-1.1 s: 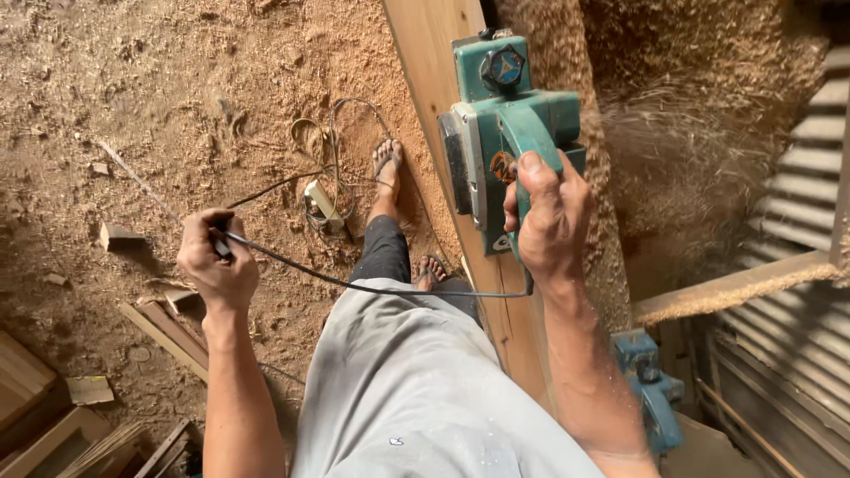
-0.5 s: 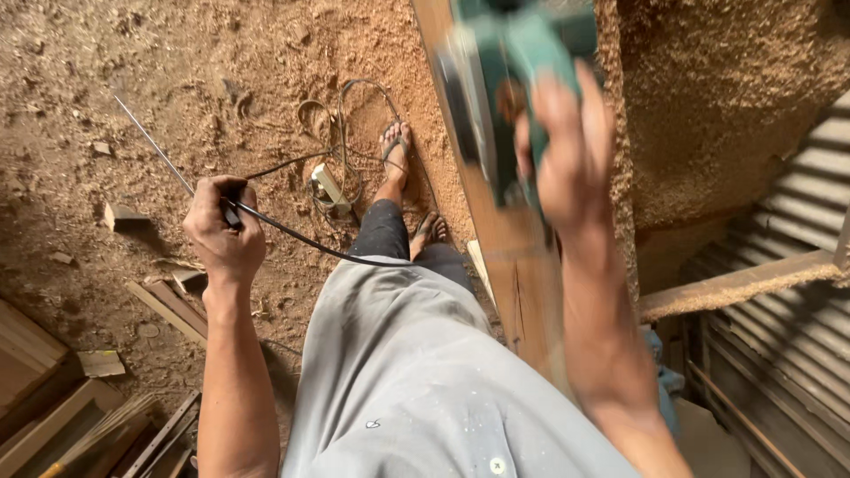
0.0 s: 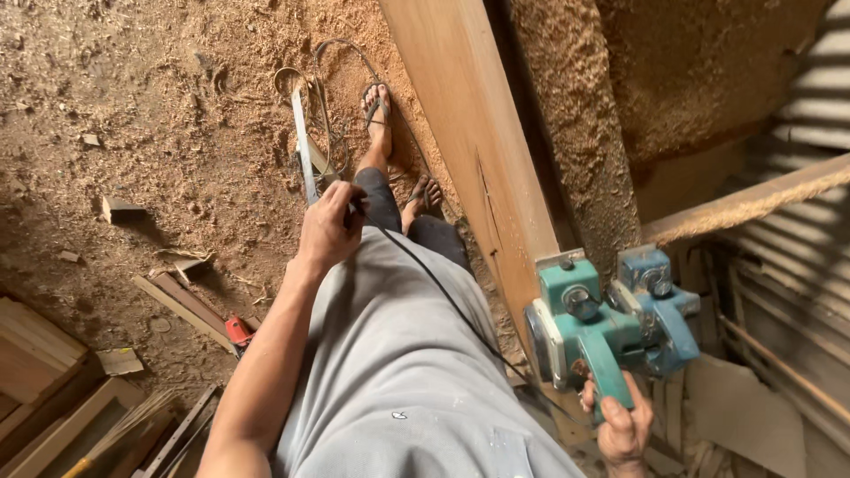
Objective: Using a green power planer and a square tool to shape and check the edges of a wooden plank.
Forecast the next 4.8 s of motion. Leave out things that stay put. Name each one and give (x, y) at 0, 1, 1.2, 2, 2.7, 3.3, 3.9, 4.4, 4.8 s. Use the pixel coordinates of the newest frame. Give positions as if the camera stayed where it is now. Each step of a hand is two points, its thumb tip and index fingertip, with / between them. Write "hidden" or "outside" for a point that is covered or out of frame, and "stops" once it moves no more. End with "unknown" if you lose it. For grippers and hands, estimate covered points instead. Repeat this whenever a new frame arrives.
green power planer: (582, 332) (474, 13) outside outside (535, 256) (506, 192) outside outside (475, 24)
metal try square with dark handle: (307, 159) outside outside outside (224, 63) (229, 56) outside outside outside
left hand: (358, 214)/(361, 201) (212, 22)/(216, 31) outside/(193, 5) outside (294, 130)/(292, 122) (296, 114)/(293, 115) outside outside (215, 27)/(216, 39)
right hand: (607, 400)/(592, 385) (498, 77)/(487, 98) outside/(458, 14) outside (559, 326)/(546, 313) (516, 267)/(506, 276) outside outside (505, 99)/(497, 122)

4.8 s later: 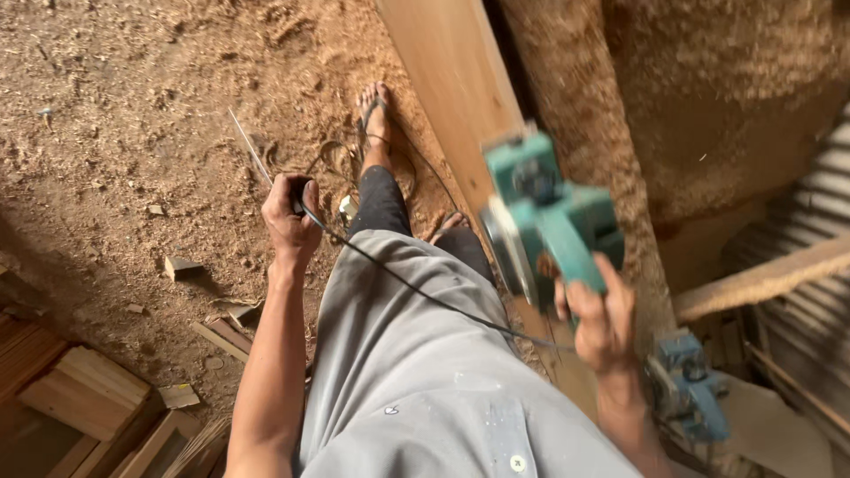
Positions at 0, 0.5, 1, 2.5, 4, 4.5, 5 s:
green power planer: (547, 219) (596, 376) (570, 277) outside hidden hidden outside
metal try square with dark handle: (263, 166) (397, 197) (326, 114) outside (584, 134) (589, 227) (589, 227)
left hand: (315, 190)/(313, 196) (438, 260)/(444, 254) (380, 163)/(375, 161) outside/(205, 4) (659, 190)/(668, 161) (563, 365)/(566, 351) (514, 398)/(512, 390)
right hand: (578, 292)/(567, 297) (617, 446)/(603, 432) (591, 343)/(581, 353) outside unknown

